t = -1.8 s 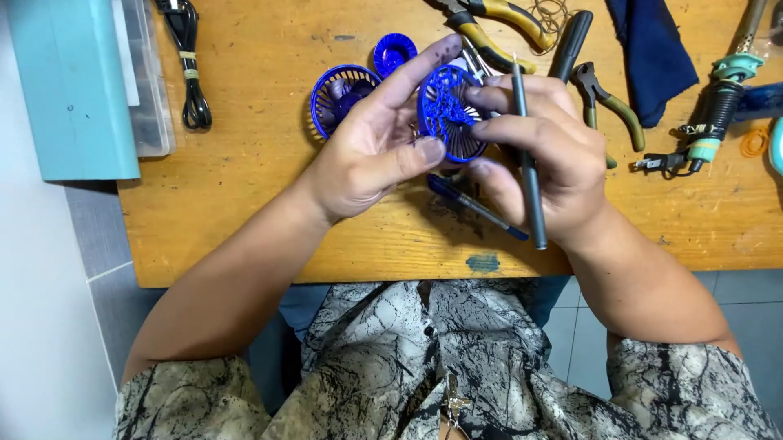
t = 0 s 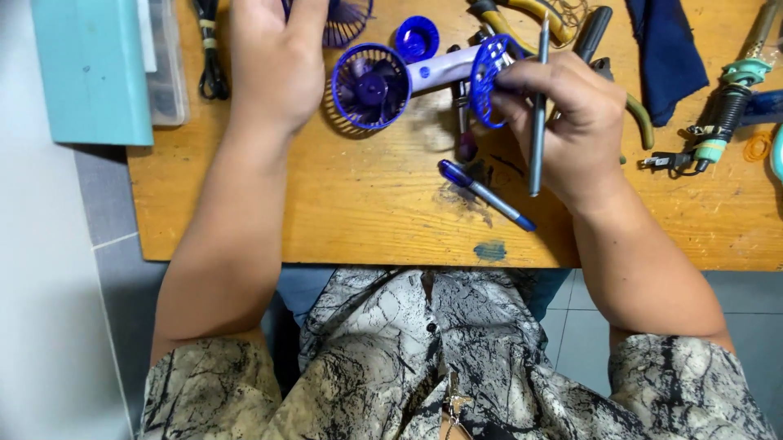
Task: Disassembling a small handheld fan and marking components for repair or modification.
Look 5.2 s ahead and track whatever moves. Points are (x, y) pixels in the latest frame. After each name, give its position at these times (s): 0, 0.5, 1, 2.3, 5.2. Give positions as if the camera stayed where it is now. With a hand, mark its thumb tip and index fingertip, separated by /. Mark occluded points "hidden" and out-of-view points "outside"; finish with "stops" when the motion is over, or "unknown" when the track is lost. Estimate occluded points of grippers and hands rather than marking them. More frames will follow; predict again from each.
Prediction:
handheld fan with blue head and lavender handle: (404, 78) (404, 78) (396, 77) (438, 101) (468, 78)
bright blue patterned fan cover: (492, 81) (433, 43) (379, 10) outside outside
gray precision screwdriver: (540, 110) (494, 87) (454, 66) (564, 17) (564, 17)

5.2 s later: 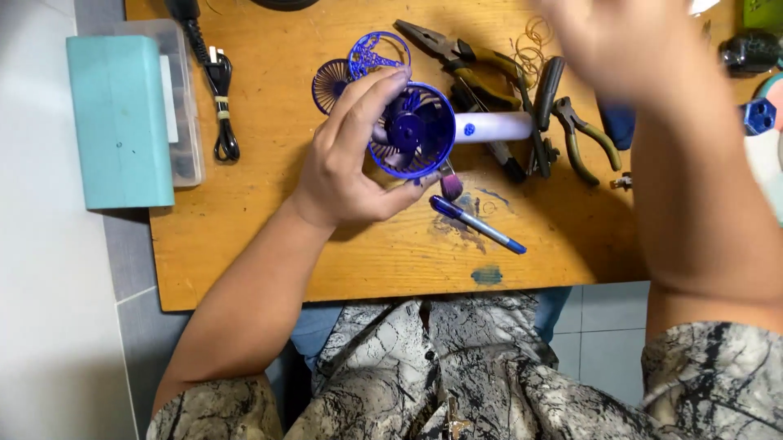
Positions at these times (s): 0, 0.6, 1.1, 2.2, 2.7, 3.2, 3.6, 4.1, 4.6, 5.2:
handheld fan with blue head and lavender handle: (450, 128) (447, 130) (450, 118) (447, 133) (438, 110) (446, 108) (444, 107) (455, 100) (458, 108) (466, 85)
left hand: (436, 171)/(396, 82) (421, 144)/(395, 59) (408, 134)/(398, 63) (395, 113)/(403, 71) (370, 103)/(380, 72) (391, 113)/(392, 74) (396, 135)/(384, 64) (392, 152)/(384, 56) (403, 163)/(389, 50) (398, 120)/(376, 49)
right hand: (520, 41)/outside (465, 155)/(469, 114) (473, 138)/(479, 104) (487, 148)/(479, 121) (511, 127)/(504, 94) (516, 118)/(514, 84) (513, 124)/(512, 91) (520, 116)/(525, 88) (519, 117)/(527, 92) (539, 107)/(505, 109)

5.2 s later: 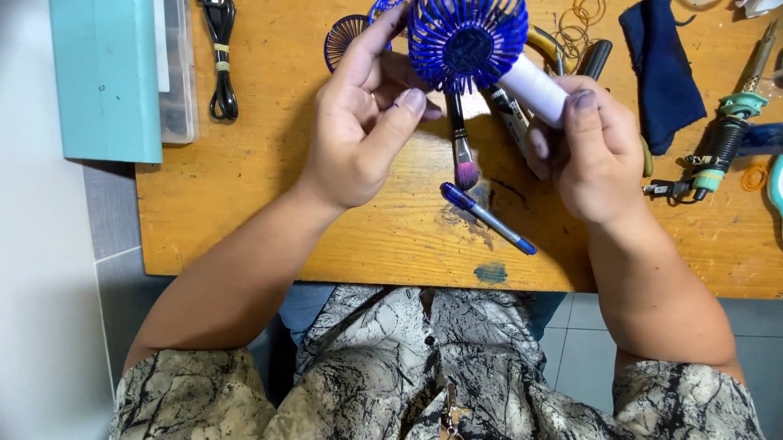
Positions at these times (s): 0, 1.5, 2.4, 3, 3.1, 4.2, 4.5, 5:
handheld fan with blue head and lavender handle: (499, 64) (486, 114) (482, 104) (443, 90) (449, 80) (438, 94) (431, 83) (436, 91)
gray precision screwdriver: (576, 62) (576, 62) (576, 62) (576, 62) (576, 62) (570, 118) (547, 121) (497, 128)
left hand: (418, 96)/(401, 9) (444, 133)/(453, 78) (415, 97)/(442, 63) (394, 91)/(421, 47) (411, 113)/(427, 51) (409, 111)/(436, 116) (415, 97)/(458, 86) (409, 104)/(441, 115)
right hand: (577, 98)/(536, 96) (569, 103)/(586, 52) (574, 103)/(587, 69) (512, 139)/(518, 104) (522, 133)/(525, 100) (564, 106)/(589, 82) unknown

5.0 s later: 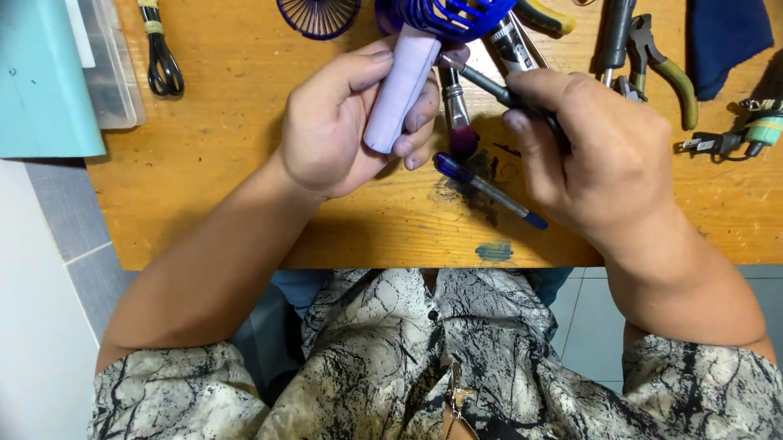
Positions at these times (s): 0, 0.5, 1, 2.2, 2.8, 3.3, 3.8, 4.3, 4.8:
handheld fan with blue head and lavender handle: (422, 43) (428, 48) (433, 45) (419, 44) (419, 44) (413, 55) (414, 53) (415, 56) (400, 60)
gray precision screwdriver: (502, 93) (503, 97) (506, 97) (483, 119) (481, 118) (466, 135) (466, 134) (468, 133) (458, 155)
left hand: (388, 62)/(431, 74) (412, 69)/(446, 66) (426, 77)/(438, 77) (419, 61)/(444, 56) (418, 60)/(443, 45) (397, 44)/(436, 41) (405, 50)/(438, 35) (401, 47)/(437, 49) (377, 25)/(453, 44)
right hand: (516, 113)/(516, 84) (526, 110)/(514, 88) (521, 105)/(519, 87) (496, 137)/(484, 104) (497, 134)/(487, 105) (484, 151)/(472, 120) (482, 148)/(471, 120) (483, 146)/(470, 119) (475, 167)/(467, 134)

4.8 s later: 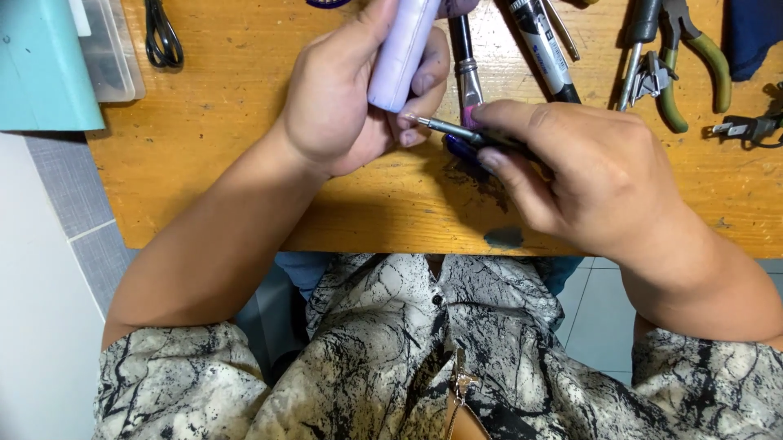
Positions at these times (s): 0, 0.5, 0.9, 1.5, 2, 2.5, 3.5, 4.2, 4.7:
handheld fan with blue head and lavender handle: (411, 31) (424, 31) (428, 33) (406, 31) (417, 4) (431, 12) (441, 19) (448, 25) (441, 26)
gray precision screwdriver: (471, 136) (471, 124) (470, 125) (532, 89) (518, 77) stops
left hand: outside/(469, 14) (404, 5)/(442, 41) (413, 21)/(451, 32) (393, 11)/(426, 15) (443, 48)/outside (452, 58)/(465, 7) (447, 58)/(438, 39) (448, 72)/(448, 25) (450, 66)/(454, 23)
right hand: (488, 149)/(481, 114) (488, 137)/(484, 117) (485, 141)/(484, 123) (549, 105)/(550, 82) (541, 113)/(541, 74) (544, 98)/(535, 83) (558, 92)/(533, 84) (548, 100)/(537, 86) (540, 98)/(536, 84)

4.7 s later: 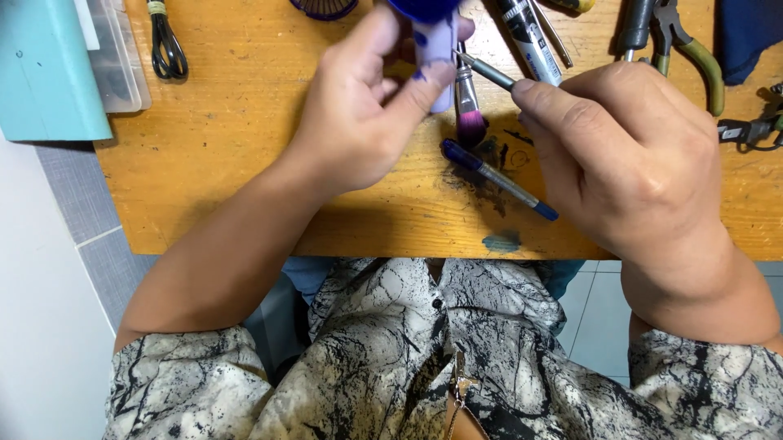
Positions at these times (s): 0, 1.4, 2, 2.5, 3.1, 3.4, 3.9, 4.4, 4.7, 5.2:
handheld fan with blue head and lavender handle: (434, 31) (423, 27) (423, 28) (404, 22) (410, 20) (414, 19) (411, 17) (391, 8) outside (415, 31)
gray precision screwdriver: (508, 83) (499, 94) (497, 103) (506, 101) (504, 95) (506, 91) (509, 91) (515, 96) (674, 1) hidden
left hand: (444, 69)/(447, 27) (432, 46)/(437, 8) (448, 60)/(446, 14) outside outside (368, 2)/outside (376, 12)/outside (382, 17)/outside (400, 19)/outside (461, 113)/(467, 54)
right hand: (533, 99)/(528, 86) (542, 100)/(513, 98) (522, 111)/(505, 107) (525, 107)/(534, 100) (530, 106)/(532, 86) (533, 93)/(532, 94) (533, 100)/(536, 84) (538, 108)/(534, 81) (661, 39)/(666, 4) unknown

